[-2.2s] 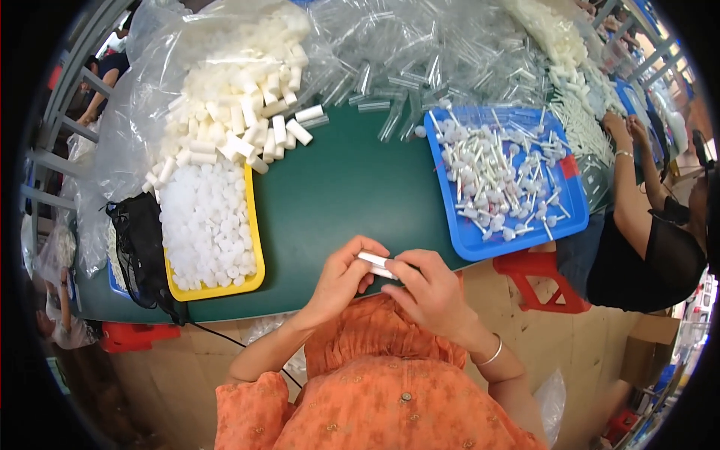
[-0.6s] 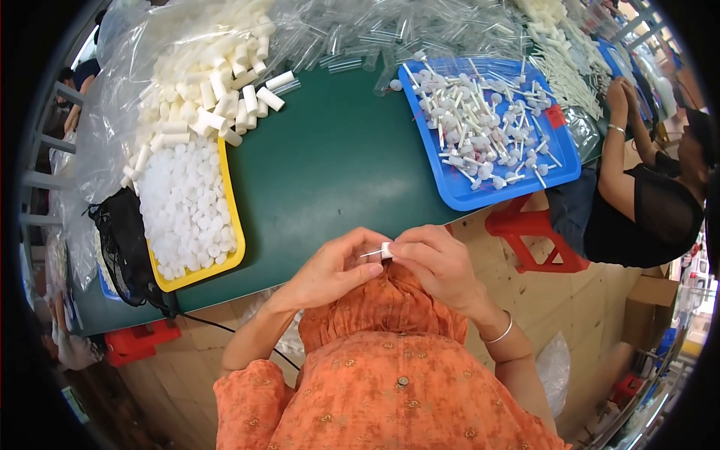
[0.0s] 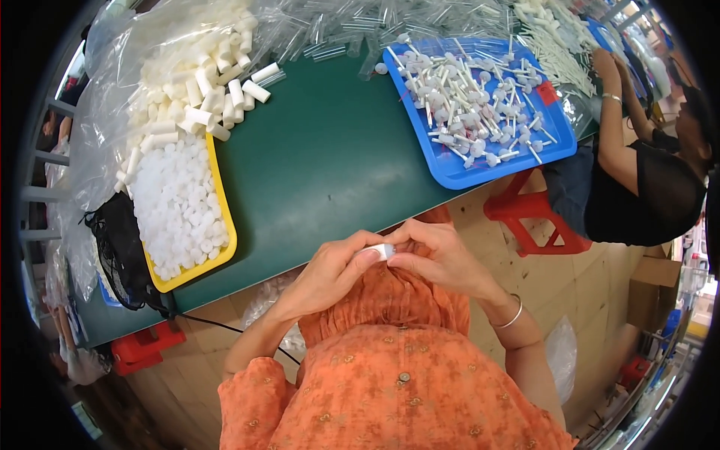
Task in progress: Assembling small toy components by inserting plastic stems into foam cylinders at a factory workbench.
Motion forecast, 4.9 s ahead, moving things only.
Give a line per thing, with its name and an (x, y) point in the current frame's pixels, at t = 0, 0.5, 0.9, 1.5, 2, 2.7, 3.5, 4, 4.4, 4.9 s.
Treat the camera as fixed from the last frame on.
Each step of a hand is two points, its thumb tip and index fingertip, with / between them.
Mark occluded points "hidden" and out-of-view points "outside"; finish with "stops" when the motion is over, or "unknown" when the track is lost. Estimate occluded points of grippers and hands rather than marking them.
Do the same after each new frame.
white foam cylinder: (377, 253) (381, 271) (388, 247) (399, 248) (395, 256) (385, 274) hidden hidden hidden hidden
white foam cylinder: (257, 91) (257, 91) (257, 91) (257, 91) (257, 91) (257, 91) (257, 91) (328, 147) (380, 211) (378, 215)
plastic stem with round cap: hidden hidden hidden hidden hidden hidden (507, 150) (421, 198) (398, 200) (384, 217)
clear plastic tube: (372, 254) (380, 272) (388, 247) (397, 244) (394, 254) (386, 273) hidden hidden hidden hidden
left hand: (377, 250)/(385, 246) (378, 271)/(381, 277) (385, 238)/(394, 235) (384, 234)/(399, 229) (378, 237)/(397, 233) (373, 256)/(395, 264) (257, 144)/(260, 132) (327, 163)/(321, 140) (368, 222)/(374, 200) (355, 216)/(366, 203)
right hand: (394, 261)/(388, 245) (391, 271)/(389, 261) (399, 243)/(378, 242) (408, 232)/(395, 253) (411, 268)/(408, 237) (384, 290)/(388, 248) (513, 150)/(504, 137) (437, 198)/(430, 176) (416, 200)/(403, 191) (405, 216)/(396, 201)

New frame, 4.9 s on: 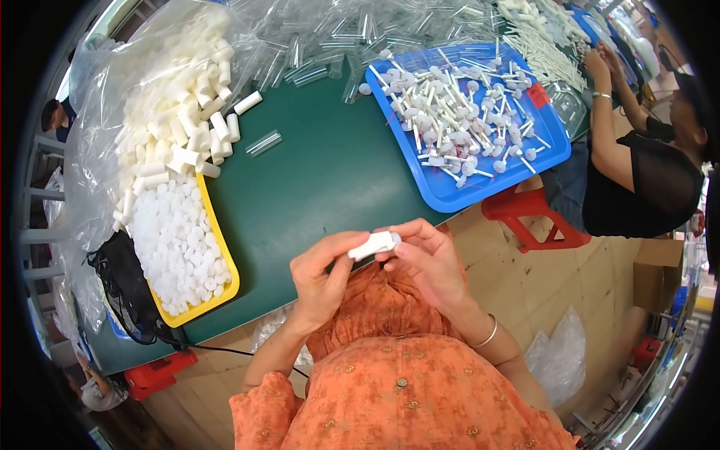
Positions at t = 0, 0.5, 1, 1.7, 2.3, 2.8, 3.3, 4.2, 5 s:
white foam cylinder: (374, 244) (369, 245) (361, 233) (371, 240) (358, 268) (380, 296) (396, 264) (398, 270) (387, 303)
clear plastic tube: (263, 144) (263, 144) (298, 182) (358, 243) (365, 274) (381, 298) (396, 264) (397, 269) (388, 304)
left hand: (351, 246)/(361, 233) (359, 256)/(366, 241) (267, 116)/(265, 104) (347, 241)/(354, 230) (341, 269)/(350, 263) (379, 300)/(382, 294) (392, 263)/(402, 259) (385, 254)/(400, 250) (378, 282)/(400, 290)
right hand: (400, 243)/(391, 228) (390, 251)/(389, 232) (372, 240)/(372, 235) (378, 248)/(375, 234) (378, 277)/(380, 259) (391, 300)/(395, 295) (402, 272)/(387, 275) (407, 257)/(395, 278) (390, 313)/(389, 279)

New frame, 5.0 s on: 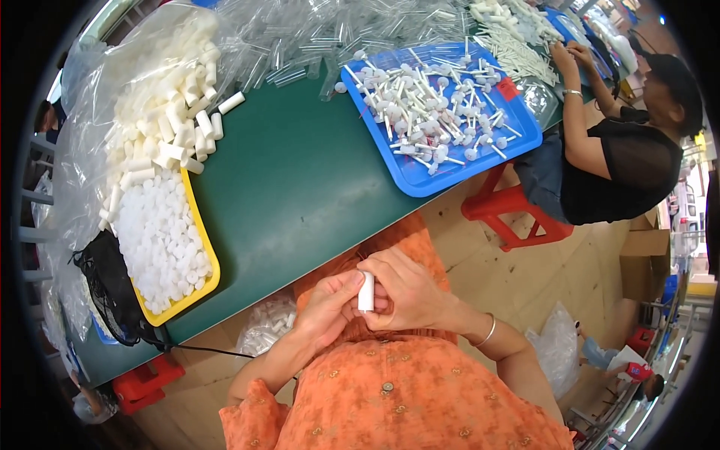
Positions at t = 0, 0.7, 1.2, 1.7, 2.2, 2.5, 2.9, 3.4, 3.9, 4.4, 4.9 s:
white foam cylinder: hidden hidden (188, 166) (339, 227) (342, 233) (328, 238) (334, 206) (356, 199) (343, 224) (346, 258) (362, 276)
plastic stem with round cap: hidden (443, 159) (437, 193) (353, 218) (352, 230) (339, 241) hidden hidden hidden hidden hidden
clear plastic tube: hidden hidden hidden hidden hidden hidden hidden (322, 94) (314, 235) (342, 259) (360, 278)
left hand: (355, 273)/(378, 280) (241, 282)/(243, 282) (191, 169)/(179, 165) (329, 238)/(329, 217) (329, 245)/(331, 223) (320, 240)/(327, 226) (314, 162)/(322, 146) (321, 105)/(306, 98) (314, 237)/(321, 219) (335, 265)/(347, 259) (362, 277)/(361, 277)
right hand: (369, 304)/(365, 267) (450, 165)/(445, 149) (448, 202)/(447, 172) (371, 221)/(358, 206) (366, 237)/(359, 215) (353, 250)/(350, 227) (347, 217)/(346, 202) (363, 205)/(355, 190) (353, 232)/(336, 218) (359, 264)/(344, 248) (375, 275)/(367, 268)

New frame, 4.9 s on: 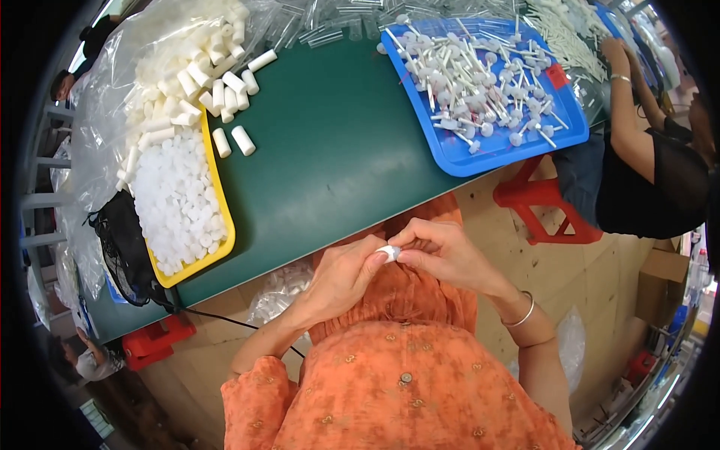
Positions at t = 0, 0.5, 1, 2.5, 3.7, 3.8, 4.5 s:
white foam cylinder: (386, 254) (397, 234) (403, 240) (322, 290) hidden hidden hidden
clear plastic tube: (384, 255) (397, 234) (402, 238) (322, 290) hidden hidden hidden
clear plastic bag of assembled parts: (279, 296) (279, 296) (279, 296) (279, 296) (279, 296) (279, 296) (286, 311)
left hand: (386, 255)/(385, 254) (396, 229)/(403, 232) (389, 225)/(404, 219) (324, 277)/(337, 278) (303, 314)/(303, 311) (308, 308)/(308, 306) (331, 298)/(331, 291)
right hand: (400, 255)/(393, 246) (404, 237)/(386, 244) (414, 224)/(403, 251) (449, 206)/(455, 187) (514, 136)/(512, 127) (515, 137)/(513, 128) (517, 131)/(517, 123)

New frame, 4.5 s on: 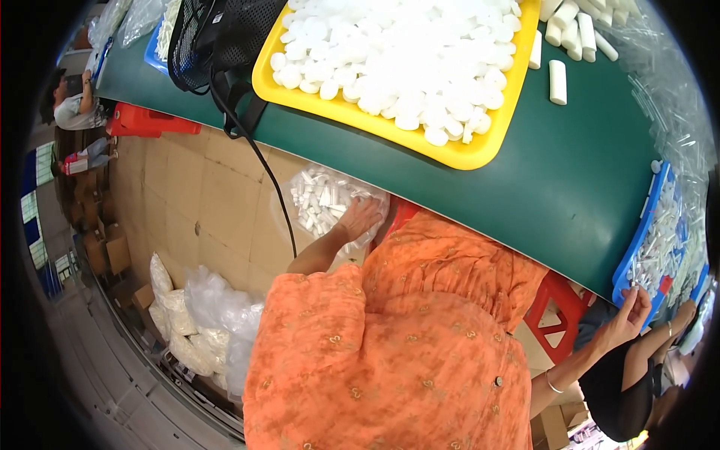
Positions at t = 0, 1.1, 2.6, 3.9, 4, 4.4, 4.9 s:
left hand: (371, 220)/(377, 213) (349, 202)/(341, 185) (345, 210)/(352, 201) (360, 233)/(355, 229) (368, 242)/(366, 237) (377, 253)/(378, 238) (386, 252)/(389, 240)
right hand: (634, 292)/(637, 287) (635, 287)/(638, 283) (639, 284)/(645, 279) (390, 204)/(367, 190) (392, 205)/(369, 190) (402, 215)/(373, 210) (388, 214)/(355, 206)

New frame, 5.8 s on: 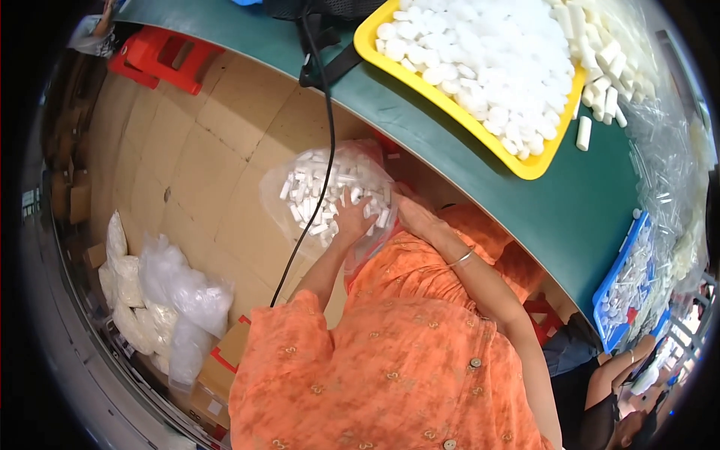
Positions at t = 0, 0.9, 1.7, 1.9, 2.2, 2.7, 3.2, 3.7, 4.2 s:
white foam cylinder: (584, 133) (584, 133) (584, 133) (572, 125) (582, 245) (570, 268) (575, 279) (575, 273) (566, 261)
plastic stem with round cap: hidden hidden (596, 304) (602, 311) (599, 313) (587, 285) (578, 275) (575, 274) (565, 270)
left hand: (371, 215)/(365, 195) (331, 141)/(336, 146) (575, 132)/(568, 125) (563, 131)/(562, 119) (576, 251)/(585, 237) (564, 267)/(569, 266) (567, 276)/(579, 269) (572, 269)/(588, 262) (566, 252)/(569, 255)
right hand: (396, 206)/(387, 191) (563, 345)/(573, 330) (593, 312)/(602, 307) (598, 320)/(606, 318) (598, 316)/(607, 317) (588, 300)/(594, 283) (580, 287)/(584, 278) (575, 284)/(581, 274) (561, 278)/(580, 270)

